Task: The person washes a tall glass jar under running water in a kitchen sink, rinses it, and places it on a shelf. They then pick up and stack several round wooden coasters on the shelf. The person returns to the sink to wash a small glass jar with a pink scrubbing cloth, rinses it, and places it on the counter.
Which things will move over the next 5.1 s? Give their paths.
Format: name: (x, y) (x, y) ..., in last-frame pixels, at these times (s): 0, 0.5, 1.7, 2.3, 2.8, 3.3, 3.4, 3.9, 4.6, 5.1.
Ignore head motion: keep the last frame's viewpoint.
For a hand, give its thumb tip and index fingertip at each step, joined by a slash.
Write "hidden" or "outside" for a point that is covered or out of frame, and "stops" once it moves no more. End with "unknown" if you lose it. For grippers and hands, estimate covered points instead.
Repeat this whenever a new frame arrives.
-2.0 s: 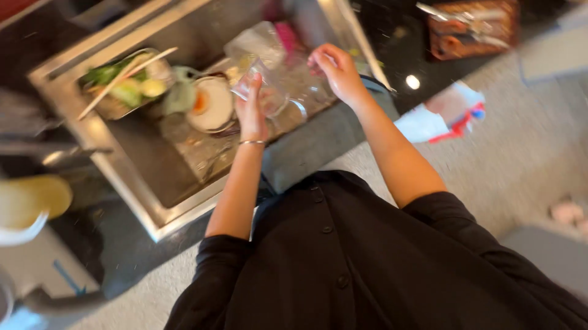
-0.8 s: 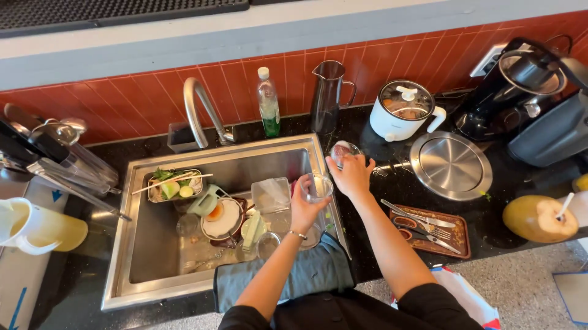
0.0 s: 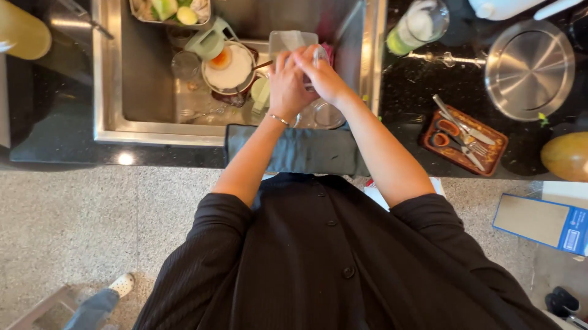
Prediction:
small clear glass jar: (308, 72) (256, 76) (249, 70) (250, 58) (253, 55) (258, 66) (261, 70) (257, 40) (261, 61) (265, 60)
pink scrubbing cloth: (321, 57) (277, 72) (245, 78) (262, 65) (273, 68) (274, 60) (268, 51) (256, 50) (284, 55) (281, 52)
left hand: (319, 92)/(314, 51) (264, 96)/(252, 52) (229, 54)/(250, 74) (223, 47)/(245, 59) (246, 68)/(242, 42) (262, 78)/(257, 46) (258, 66)/(267, 61) (251, 45)/(255, 37) (239, 42)/(281, 62) (268, 74)/(263, 50)
right hand: (304, 56)/(292, 67) (283, 48)/(279, 64) (231, 92)/(238, 84) (251, 66)/(270, 66) (274, 54)/(272, 63) (272, 45)/(275, 59) (264, 42)/(269, 51) (255, 67)/(258, 33) (293, 34)/(292, 58) (275, 34)/(281, 59)

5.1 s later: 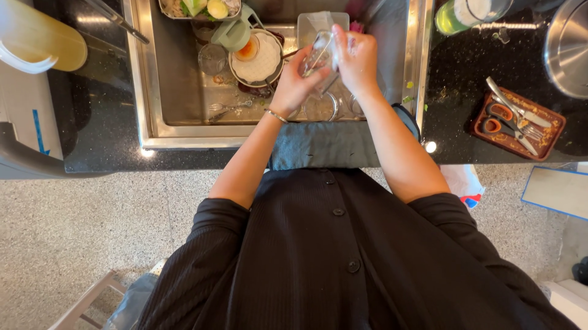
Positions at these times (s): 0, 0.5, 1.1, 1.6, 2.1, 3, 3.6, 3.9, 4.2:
small clear glass jar: (321, 60) (321, 73) (312, 96) (308, 92) (309, 73) (318, 53) (309, 47) (307, 52) (312, 62)
pink scrubbing cloth: (339, 50) (343, 49) (319, 92) (315, 88) (316, 73) (325, 67) (333, 42) (317, 62) (328, 63)
left hand: (327, 76)/(315, 49) (325, 94)/(327, 70) (321, 116)/(321, 74) (318, 108)/(324, 68) (320, 100)/(325, 61) (340, 83)/(320, 30) (293, 39)/(305, 27) (288, 38)/(310, 33) (293, 53)/(314, 40)
right hand: (334, 32)/(337, 58) (354, 11)/(349, 33) (300, 111)/(303, 105) (304, 100)/(306, 98) (320, 65)/(325, 73) (340, 51)/(327, 38) (319, 51)/(341, 11) (302, 72)/(318, 37) (305, 74)/(332, 28)

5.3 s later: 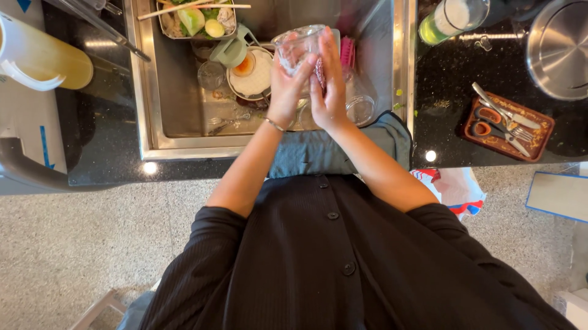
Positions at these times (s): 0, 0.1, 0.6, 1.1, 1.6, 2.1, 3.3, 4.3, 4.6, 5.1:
small clear glass jar: (300, 52) (308, 52) (304, 55) (322, 67) (321, 75) (317, 72) (330, 55) (247, 56) (262, 38) (279, 42)
pink scrubbing cloth: (320, 72) (330, 61) (318, 66) (344, 64) (347, 46) (336, 39) (437, 27) (441, 22) stops
left hand: (309, 58)/(305, 33) (299, 56)/(298, 33) (298, 47)/(286, 24) (318, 68)/(304, 73) (307, 62)/(332, 56) (324, 97)/(333, 78) (306, 52)/(330, 42) (229, 55)/(246, 43) (272, 33)/(277, 35) (261, 3)/(272, 25)
right hand: (310, 71)/(330, 38) (318, 71)/(336, 33) (314, 75)/(321, 39) (354, 55)/(324, 50) (354, 49)/(346, 40) (349, 43)/(323, 35) (432, 19)/(435, 12) outside (270, 13)/(264, 20) (291, 25)/(292, 19)

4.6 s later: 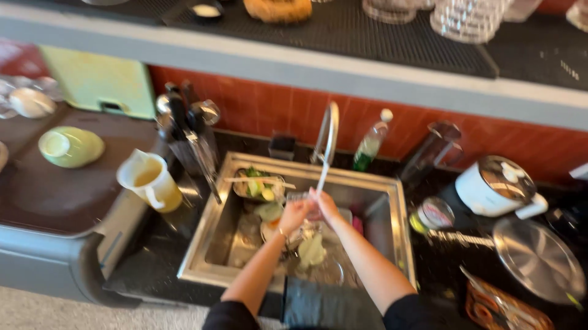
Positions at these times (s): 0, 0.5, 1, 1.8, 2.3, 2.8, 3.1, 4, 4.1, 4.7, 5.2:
small clear glass jar: (304, 205) (317, 209) (309, 213) (309, 207) (316, 215) (323, 214) (307, 213) (312, 201) (306, 199) (333, 213) (302, 212)
left hand: (313, 203)/(315, 205) (310, 185)/(314, 199) (301, 197)/(310, 207) (289, 202)/(312, 203) (308, 201)/(311, 206) (321, 196)/(322, 206) (298, 203)/(298, 206) (304, 194)/(307, 197) (296, 196)/(294, 192) (331, 202)/(322, 191) (291, 212)/(292, 207)
right hand: (313, 192)/(307, 195) (328, 201)/(328, 197) (310, 202)/(309, 203) (300, 212)/(317, 183) (321, 214)/(333, 210) (341, 207)/(341, 201) (311, 194)/(311, 195) (317, 191)/(319, 183) (314, 182)/(312, 180) (342, 198)/(328, 198) (303, 198)/(304, 198)

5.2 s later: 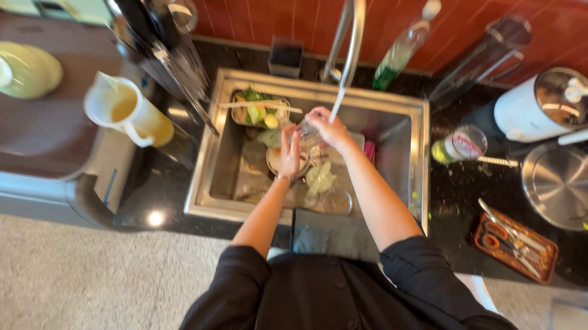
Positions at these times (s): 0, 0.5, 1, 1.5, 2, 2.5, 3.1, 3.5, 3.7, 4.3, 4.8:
small clear glass jar: (307, 134) (312, 132) (313, 125) (331, 127) (313, 132) (328, 136) (321, 132) (326, 121) (325, 126) (329, 134) (304, 119)
left hand: (294, 135)/(295, 127) (292, 132)/(308, 142) (296, 112)/(306, 111) (341, 110)/(331, 105) (296, 125)/(307, 128) (317, 114)/(313, 116) (311, 120)/(323, 132) (284, 130)/(300, 139) (301, 124)/(315, 132) (321, 109)/(329, 113) (295, 120)/(289, 113)
right hand: (308, 118)/(309, 117) (299, 125)/(308, 111) (313, 111)/(313, 104) (352, 114)/(337, 112) (316, 114)/(304, 124) (344, 118)/(332, 117) (322, 121)/(329, 105) (311, 125)/(321, 114) (317, 121)/(334, 110) (343, 117)/(347, 109) (303, 93)/(302, 101)

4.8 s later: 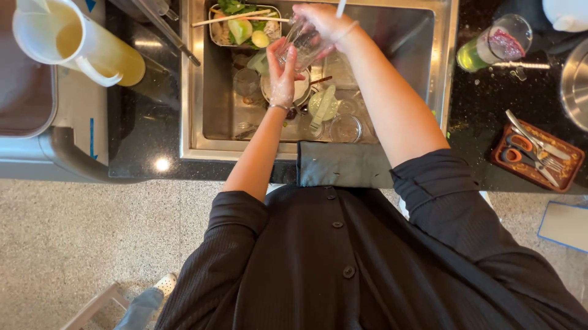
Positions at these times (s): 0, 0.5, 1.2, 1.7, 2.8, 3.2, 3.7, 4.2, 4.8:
small clear glass jar: (301, 46) (315, 55) (319, 70) (343, 54) (343, 74) (326, 35) (300, 45) (347, 54) (299, 53)
left hand: (291, 48)/(283, 40) (289, 51)/(311, 57) (302, 59)/(316, 64) (342, 23)/(333, 16) (348, 45)/(342, 42) (312, 19)/(333, 39) (291, 39)/(287, 39) (348, 17)/(342, 17) (280, 48)/(303, 48)
right hand: (297, 9)/(297, 21) (310, 41)/(307, 24) (316, 54)/(319, 45) (354, 44)/(342, 48) (359, 62)/(345, 69) (343, 22)/(334, 36) (318, 12)/(305, 40) (369, 31)/(358, 27) (289, 37)/(285, 26)

